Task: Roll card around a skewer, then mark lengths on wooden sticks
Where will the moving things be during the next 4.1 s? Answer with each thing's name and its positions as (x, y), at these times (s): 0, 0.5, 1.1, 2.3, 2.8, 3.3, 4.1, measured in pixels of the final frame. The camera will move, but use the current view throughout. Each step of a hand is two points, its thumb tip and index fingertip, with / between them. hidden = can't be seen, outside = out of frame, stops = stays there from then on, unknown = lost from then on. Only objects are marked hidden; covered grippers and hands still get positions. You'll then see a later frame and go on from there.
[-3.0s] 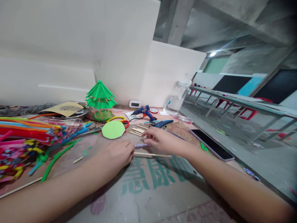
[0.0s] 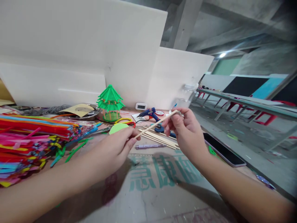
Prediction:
purple pen: (150, 146) (150, 146) (150, 146) (150, 146) (150, 146) (147, 146) (143, 146)
long wooden stick: (155, 125) (156, 134) (152, 133) (145, 136) (147, 125) (173, 149) (142, 109)
left hand: (135, 138)/(134, 143) (140, 145)/(140, 154) (138, 144)/(141, 149) (140, 143)/(142, 151) (138, 137)/(139, 143) (153, 153)/(132, 164) (130, 125)/(130, 131)
right hand: (172, 114)/(171, 112) (148, 144)/(143, 144) (145, 140)/(142, 140) (153, 135)/(153, 128) (154, 130)/(152, 126) (128, 145)/(127, 141) (140, 144)/(141, 145)

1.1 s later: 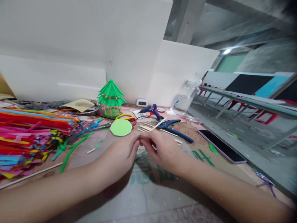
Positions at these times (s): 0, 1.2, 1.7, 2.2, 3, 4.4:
purple pen: (150, 142) (150, 142) (150, 142) (147, 142) (143, 142) (162, 140)
long wooden stick: (154, 128) (147, 131) (149, 120) (176, 144) (144, 103) (178, 153)
left hand: (140, 139)/(142, 144) (142, 138)/(143, 146) (139, 132)/(140, 138) (155, 147)/(133, 158) (131, 120)/(131, 126) (153, 165)/(152, 169)
right hand: (147, 135)/(143, 135) (155, 130)/(155, 123) (155, 125)/(154, 121) (129, 140)/(128, 136) (141, 139)/(142, 140) (167, 109)/(175, 120)

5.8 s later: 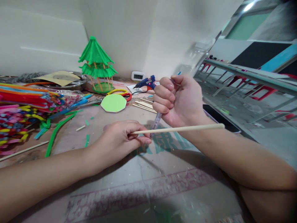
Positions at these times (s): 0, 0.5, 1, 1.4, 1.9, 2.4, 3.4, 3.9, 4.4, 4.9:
purple pen: (159, 115) (158, 119) (157, 123) (155, 120) (156, 120) (157, 123) (125, 107) stops
long wooden stick: (177, 129) (137, 85) (137, 118) (141, 117) (143, 114) (144, 117) (148, 112) (148, 112) (148, 112) hidden
clear triangular ruler: (133, 132) (133, 132) (133, 132) (133, 132) (133, 132) hidden hidden hidden hidden (127, 116)
left hand: (148, 139)/(148, 144) (124, 97)/(124, 106) (130, 129)/(130, 123) (140, 156)/(140, 143) (109, 138)/(112, 120) (140, 132)/(144, 128) (129, 123)/(135, 120) (125, 126)/(130, 115) (121, 115)/(119, 115) (121, 115)/(119, 115)

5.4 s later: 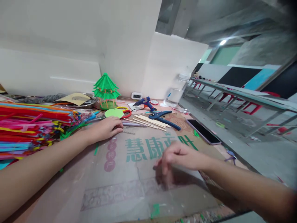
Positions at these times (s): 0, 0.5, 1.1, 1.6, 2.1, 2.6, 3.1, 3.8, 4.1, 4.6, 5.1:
purple pen: (135, 125) (132, 123) (142, 123) (151, 129) (148, 134) (145, 134) (146, 134) (145, 134) (144, 134) (140, 131) (134, 127)
long wooden stick: hidden hidden (135, 120) (144, 128) (141, 136) (138, 133) (138, 133) (137, 133) (136, 133) (133, 134) (130, 130)
clear triangular ruler: (129, 131) (134, 137) (136, 142) (138, 142) (137, 148) (137, 143) (135, 140) (134, 140) (134, 142) (134, 143) (131, 146)
left hand: (124, 129)/(122, 129) (137, 150)/(138, 145) (136, 159)/(138, 159) (138, 157)/(135, 156) (133, 163)/(138, 158) (136, 155)/(141, 148) (138, 155)/(139, 145) (134, 155)/(137, 146) (131, 154)/(135, 146) (134, 153)/(137, 145) (129, 152)/(136, 147)
right hand: (158, 152)/(151, 155) (140, 125)/(141, 125) (137, 121)/(137, 121) (148, 127)/(148, 130) (146, 136)/(145, 138) (144, 134)/(140, 136) (145, 134)/(141, 135) (145, 134)/(138, 136) stops

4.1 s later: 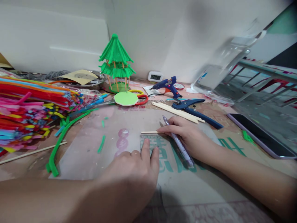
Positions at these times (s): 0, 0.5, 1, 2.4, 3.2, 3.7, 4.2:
purple pen: (178, 141) (177, 144) (177, 143) (177, 142) (212, 125) (213, 128) (214, 130)
long wooden stick: (157, 132) (153, 135) (153, 135) (154, 135) (162, 137) stops
clear triangular ruler: (152, 142) (151, 143) (146, 144) (151, 144) stops
left hand: (148, 163)/(154, 149) (155, 165)/(157, 150) (146, 160)/(154, 151) (145, 160)/(154, 151) (134, 161)/(153, 152) unknown
right hand: (167, 132)/(158, 134) (166, 136)/(154, 136) (167, 135)/(156, 135) (167, 135)/(156, 135) (171, 122)/(185, 128) (171, 126)/(185, 132) (170, 128)/(183, 133)

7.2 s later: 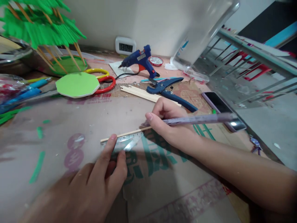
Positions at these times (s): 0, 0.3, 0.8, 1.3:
purple pen: (189, 120) (185, 129) (168, 131) (140, 101)
long wooden stick: (137, 131) (141, 131) (137, 124) (108, 103)
left hand: (96, 177)/(123, 156) (94, 175)/(121, 154) (91, 174)/(124, 152) (100, 167)/(124, 150)
right hand: (142, 116)/(153, 122) (150, 130)/(148, 127) (149, 123)/(149, 123) (118, 96)/(121, 98)

